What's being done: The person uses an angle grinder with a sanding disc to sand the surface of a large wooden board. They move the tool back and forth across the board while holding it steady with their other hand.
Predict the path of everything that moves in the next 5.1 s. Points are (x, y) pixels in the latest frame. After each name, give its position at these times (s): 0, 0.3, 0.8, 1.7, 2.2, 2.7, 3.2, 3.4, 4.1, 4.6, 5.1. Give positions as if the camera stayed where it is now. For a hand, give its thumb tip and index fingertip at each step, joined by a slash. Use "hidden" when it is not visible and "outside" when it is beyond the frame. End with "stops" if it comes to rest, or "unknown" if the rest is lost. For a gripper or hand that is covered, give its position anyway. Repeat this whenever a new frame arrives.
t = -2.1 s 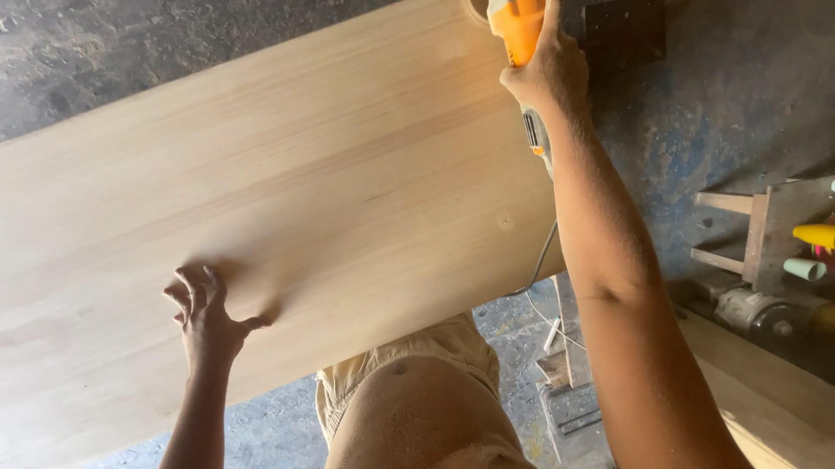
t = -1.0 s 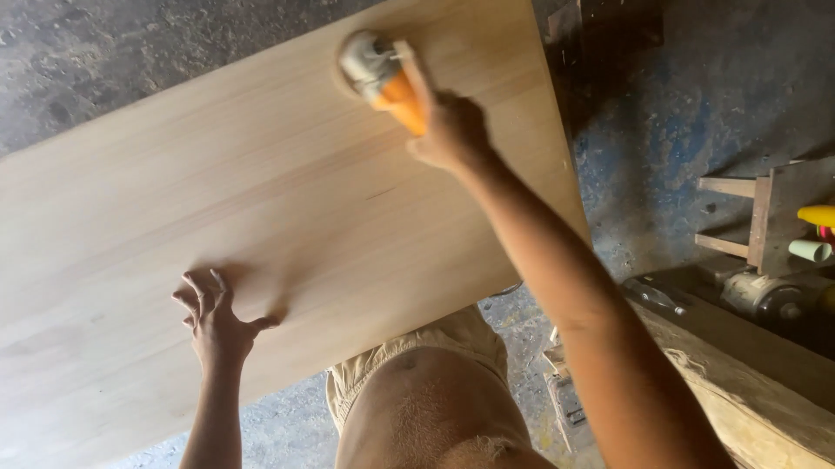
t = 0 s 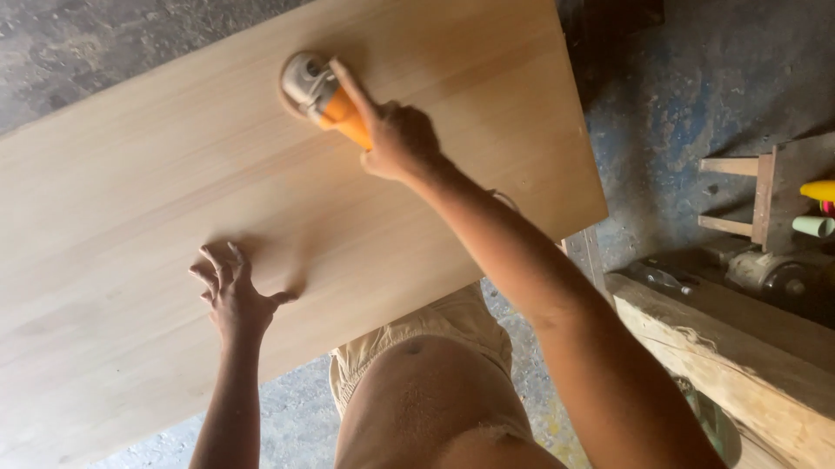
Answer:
orange angle grinder with sanding disc: (344, 115) (483, 54) (420, 74) (561, 77) (433, 131) (541, 150) (521, 160) (432, 199) (590, 181) (451, 228) (582, 222)
right hand: (377, 147)/(343, 62) (488, 98)/outside (427, 118)/(447, 26) (555, 122)/(602, 31) (445, 171)/(455, 88) (533, 185)/(566, 108) (504, 199)/(539, 149) (439, 235)/(451, 174) (572, 216)/(631, 152) (460, 259)/(470, 194) (572, 250)/(614, 188)

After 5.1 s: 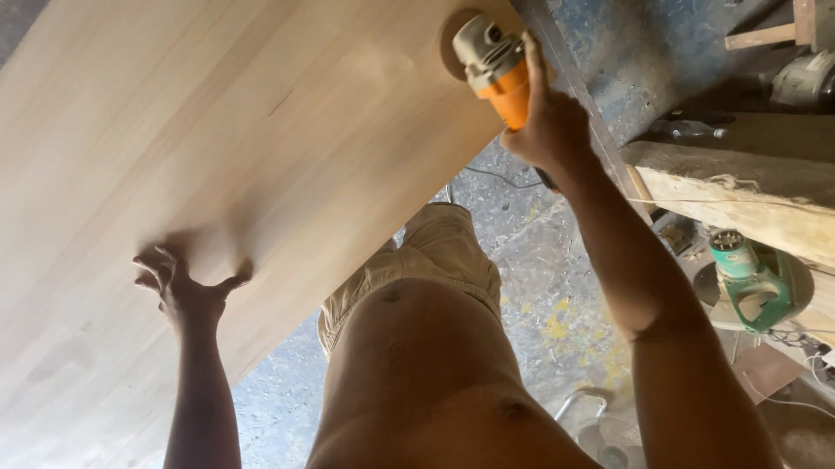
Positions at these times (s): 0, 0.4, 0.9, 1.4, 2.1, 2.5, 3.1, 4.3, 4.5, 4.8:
orange angle grinder with sanding disc: (510, 94) (451, 128) (522, 76) (497, 82) (507, 73) (434, 127) (380, 145) (384, 111) (452, 70) (483, 96)
right hand: (513, 132)/(529, 35) (470, 155)/(460, 72) (525, 116)/(554, 17) (503, 122)/(519, 23) (510, 112)/(537, 11) (449, 158)/(444, 73) (399, 172)/(376, 93) (408, 149)/(381, 56) (461, 112)/(472, 7) (487, 135)/(502, 37)

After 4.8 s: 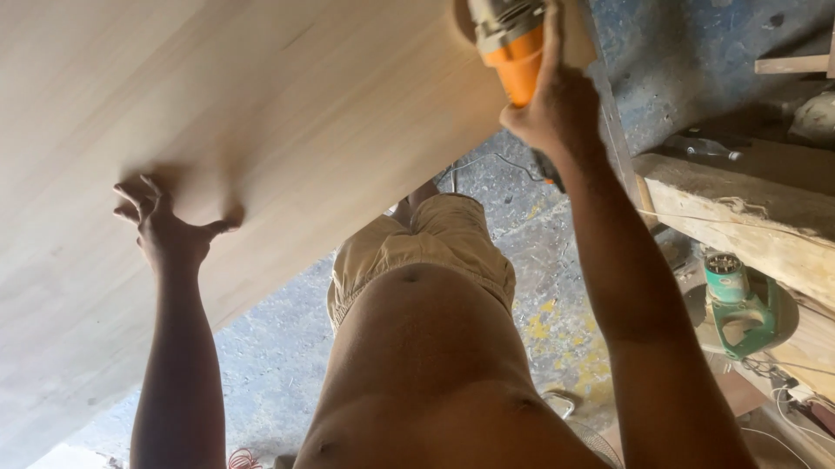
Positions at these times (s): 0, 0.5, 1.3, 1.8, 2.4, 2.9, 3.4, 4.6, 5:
orange angle grinder with sanding disc: (519, 66) (442, 180) outside outside outside hidden hidden (211, 382) (227, 358)
left hand: (240, 220)/(138, 176) (237, 219)/(137, 173) (606, 76)/(589, 10) (610, 119)/(607, 63) (522, 125)/(484, 87) (179, 369)/(154, 394) (341, 295)/(304, 268) (89, 414)/(34, 411) (94, 417)/(37, 411)
right hand: (514, 110)/(553, 1) (453, 208)/(447, 141) outside outside (802, 67)/outside unknown

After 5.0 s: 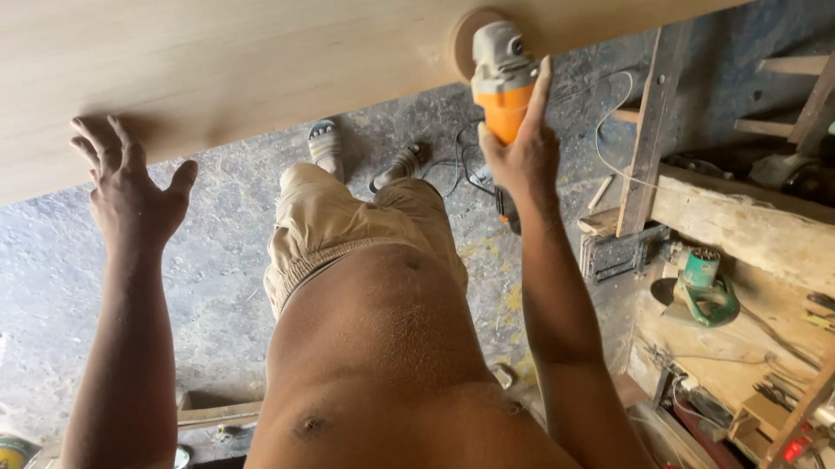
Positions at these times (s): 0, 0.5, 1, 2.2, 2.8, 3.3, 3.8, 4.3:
orange angle grinder with sanding disc: (505, 108) (495, 111) (495, 113) (661, 269) (666, 217) (549, 33) outside outside
left hand: (191, 165)/(110, 115) (195, 165)/(109, 115) (194, 166)/(107, 114) (494, 182)/(501, 134) outside outside outside outside
right hand: (488, 123)/(546, 66) (479, 127)/(538, 64) (480, 127)/(544, 72) (660, 273)/(659, 246) (647, 224)/(677, 189) (520, 63)/outside outside outside

